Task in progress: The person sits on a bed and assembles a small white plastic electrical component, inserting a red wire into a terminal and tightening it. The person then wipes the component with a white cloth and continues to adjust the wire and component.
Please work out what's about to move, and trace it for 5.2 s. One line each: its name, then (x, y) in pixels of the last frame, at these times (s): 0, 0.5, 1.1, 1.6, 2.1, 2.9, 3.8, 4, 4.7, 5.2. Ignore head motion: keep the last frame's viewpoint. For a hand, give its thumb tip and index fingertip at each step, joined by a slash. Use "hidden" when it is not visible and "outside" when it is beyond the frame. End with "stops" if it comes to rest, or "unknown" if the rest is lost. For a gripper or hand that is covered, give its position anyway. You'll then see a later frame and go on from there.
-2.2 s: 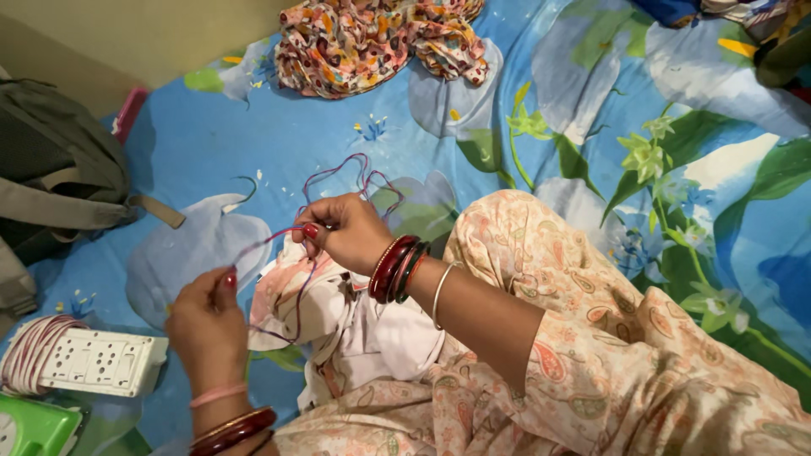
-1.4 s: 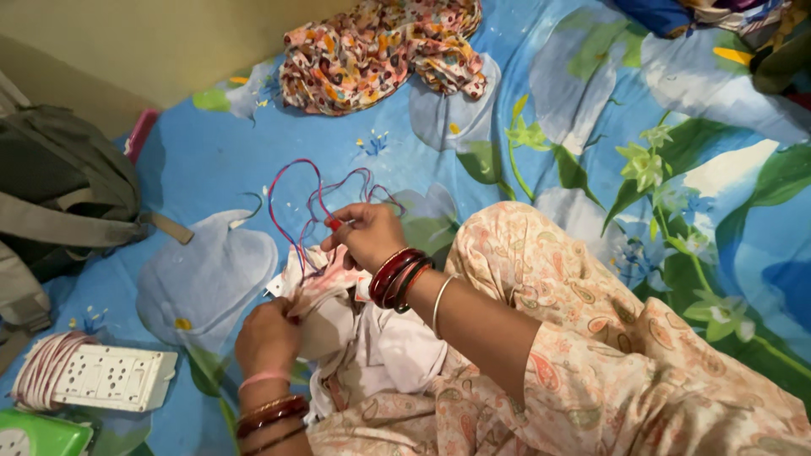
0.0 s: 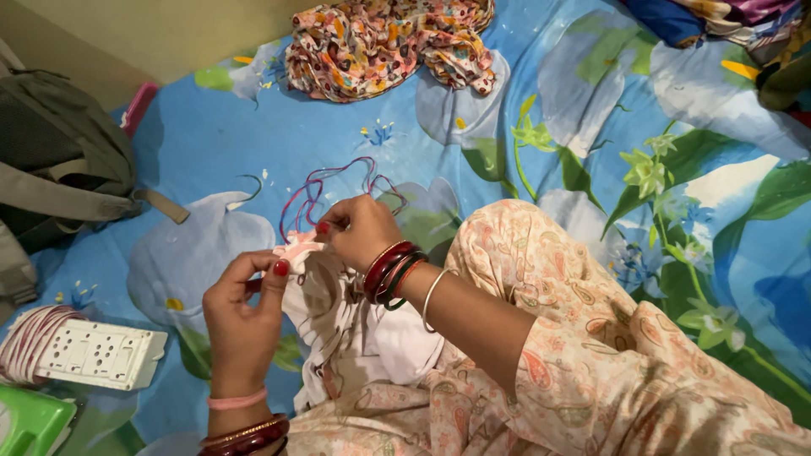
red and blue twisted wire: (317, 196) (309, 200) (311, 197) (323, 194) (307, 227) (315, 202) (297, 206) (297, 193) (285, 254) (317, 199)
left hand: (285, 262)/(285, 263) (282, 264)/(283, 241) (291, 265)/(291, 247) (284, 264)/(293, 249) (226, 279)/(238, 268) (255, 262)/(263, 245) (189, 269)/(196, 264) (177, 286)/(195, 265) (224, 266)/(230, 247) (242, 268)/(245, 238)
right hand: (325, 228)/(322, 224) (306, 253)/(303, 252) (306, 254)/(306, 254) (306, 244)/(306, 243) (323, 242)/(314, 241) (317, 250)/(309, 258) (340, 198)/(319, 205) (345, 173)/(328, 173) (314, 227)/(279, 196) (290, 256)/(285, 250)

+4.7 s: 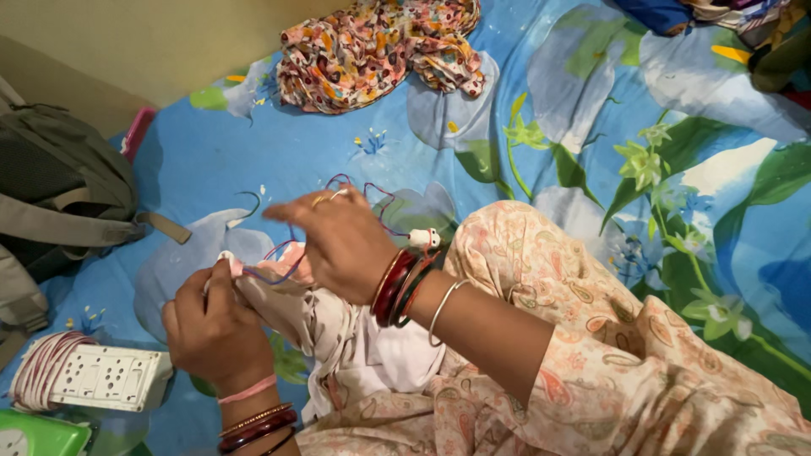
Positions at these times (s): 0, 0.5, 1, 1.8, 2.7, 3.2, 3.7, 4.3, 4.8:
red and blue twisted wire: (281, 269) (312, 210) (318, 205) (294, 221) (304, 213) (299, 212) (314, 212) (338, 204) (323, 205)
left hand: (221, 284)/(226, 264) (239, 284)/(240, 254) (280, 268)/(277, 249) (237, 288)/(245, 265) (273, 278)/(277, 260) (285, 279)/(283, 259) (255, 279)/(255, 258) (296, 267)/(291, 245) (241, 285)/(249, 257)
right hand: (308, 240)/(272, 211) (287, 270)/(282, 264) (306, 267)/(304, 264) (335, 266)/(326, 265) (321, 263)/(307, 266) (308, 277)/(305, 275) (317, 269)/(306, 267) (314, 262)/(305, 263) (320, 259)/(307, 256)

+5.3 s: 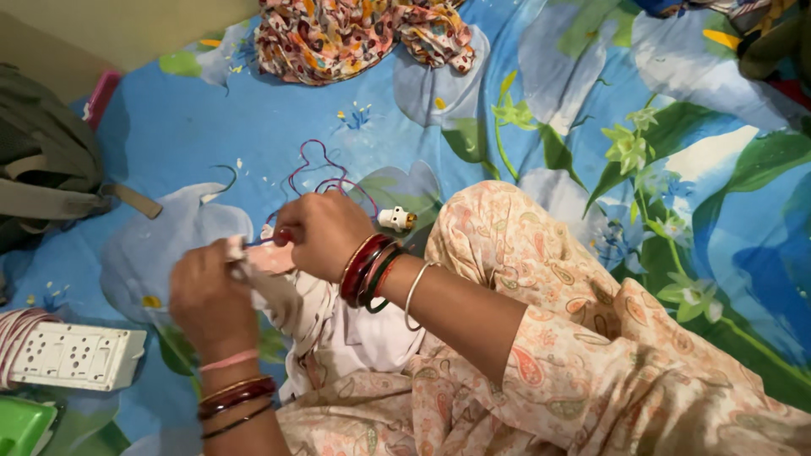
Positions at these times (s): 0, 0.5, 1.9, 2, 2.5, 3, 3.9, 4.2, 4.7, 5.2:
red and blue twisted wire: (310, 184) (315, 192) (303, 197) (300, 196) (297, 197) (303, 193) (307, 189) (304, 189) (299, 194) (288, 198)
left hand: (230, 256)/(227, 242) (272, 250)/(273, 231) (223, 262)/(227, 246) (210, 268)/(216, 249) (223, 261)/(224, 242) (223, 260)/(226, 229) (248, 254)/(248, 233) (263, 250)/(266, 241) (253, 259)/(260, 241) (236, 261)/(238, 238)
right hand: (299, 237)/(282, 241) (293, 253)/(295, 251) (302, 252)/(293, 259) (303, 252)/(291, 256) (300, 247)/(294, 255) (295, 244)/(287, 247) (292, 254)/(277, 249) (279, 260)/(287, 251) (276, 249)/(293, 255) (297, 256)/(299, 259)

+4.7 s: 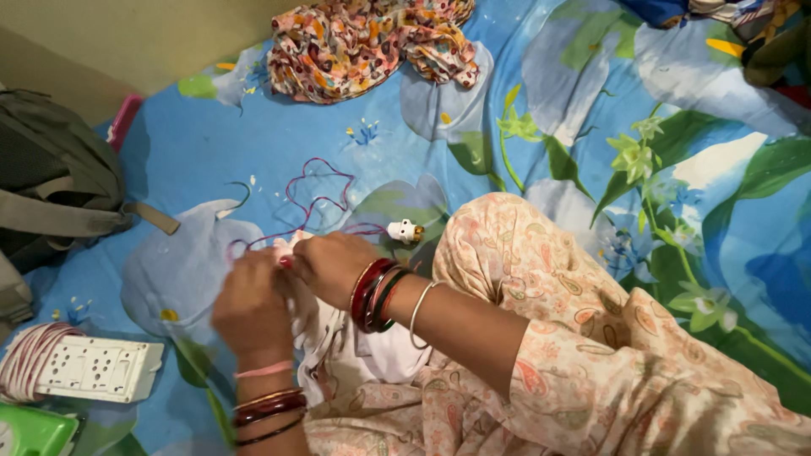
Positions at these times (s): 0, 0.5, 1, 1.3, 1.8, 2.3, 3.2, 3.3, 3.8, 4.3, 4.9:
red and blue twisted wire: (310, 209) (300, 213) (292, 215) (293, 214) (267, 229) (271, 260) (263, 241) (261, 240) (283, 263) (276, 249) (355, 215)
white and pink cloth: (348, 336) (346, 334) (343, 330) (349, 339) (344, 328) (341, 330) (347, 338) (346, 337) (346, 333) (341, 320) (352, 340)
left hand: (267, 272)/(273, 255) (250, 275)/(253, 252) (234, 278)/(234, 259) (288, 269)/(282, 258) (240, 287)/(246, 262) (216, 285)/(222, 266) (283, 264)/(281, 242) (270, 267)/(271, 251) (247, 277)/(252, 258) (217, 282)/(219, 263) (283, 267)/(281, 246)
right hand: (289, 263)/(305, 268) (308, 269)/(310, 272) (307, 268)/(303, 270) (313, 272)/(308, 274) (309, 254)/(318, 256) (318, 263)/(309, 266) (301, 252)/(302, 258) (291, 264)/(296, 260) (301, 266)/(300, 271) (306, 255)/(296, 256) (308, 261)/(304, 265)

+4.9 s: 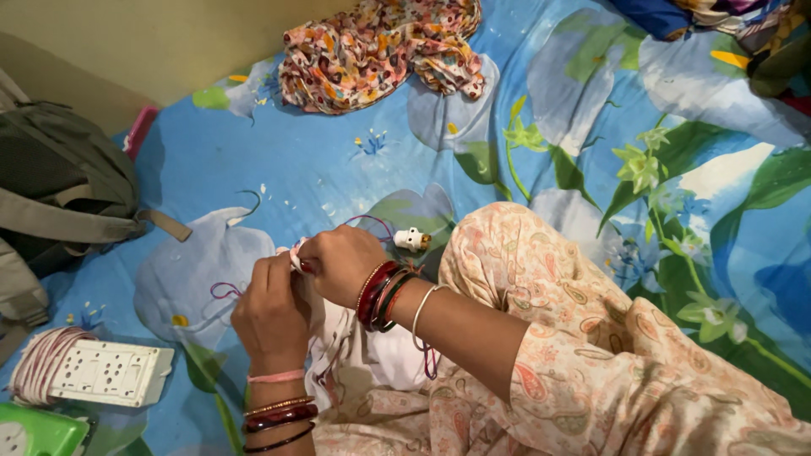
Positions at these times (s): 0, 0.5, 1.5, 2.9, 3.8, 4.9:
red and blue twisted wire: (361, 222) (280, 262) (361, 336) (299, 258) (376, 342) (287, 260)
white and pink cloth: (357, 345) (345, 332) (355, 338) (345, 323) (357, 346) (342, 335)
left hand: (291, 272)/(289, 251) (216, 284)/(219, 274) (274, 258)/(273, 252) (221, 283)/(228, 260) (289, 265)/(287, 245) (230, 288)/(230, 272)
right hand: (315, 267)/(311, 271) (316, 264)/(307, 269) (310, 251)/(302, 250) (325, 241)/(322, 244) (301, 265)/(305, 267) (320, 259)/(309, 262)

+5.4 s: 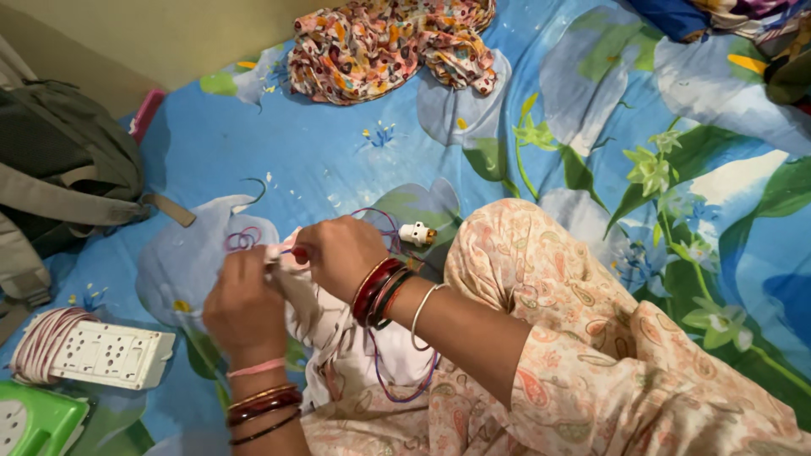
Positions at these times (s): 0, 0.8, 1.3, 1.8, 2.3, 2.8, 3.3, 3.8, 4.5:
red and blue twisted wire: (289, 251) (375, 342) (283, 246) (375, 349) (282, 249) (282, 252) (291, 237) (282, 243) (294, 194)
left hand: (259, 267)/(262, 249) (291, 262)/(289, 226) (216, 270)/(228, 255) (280, 253)/(285, 240) (242, 271)/(247, 243) (221, 269)/(227, 253) (240, 266)/(246, 244) (251, 279)/(222, 240) (145, 299)/(155, 297)
right hand: (314, 251)/(302, 259) (299, 244)/(308, 250) (321, 249)/(308, 249) (286, 248)/(300, 259) (303, 245)/(299, 252) (308, 243)/(306, 255) (313, 241)/(306, 241) (308, 235)/(295, 233) (331, 178)/(322, 194)

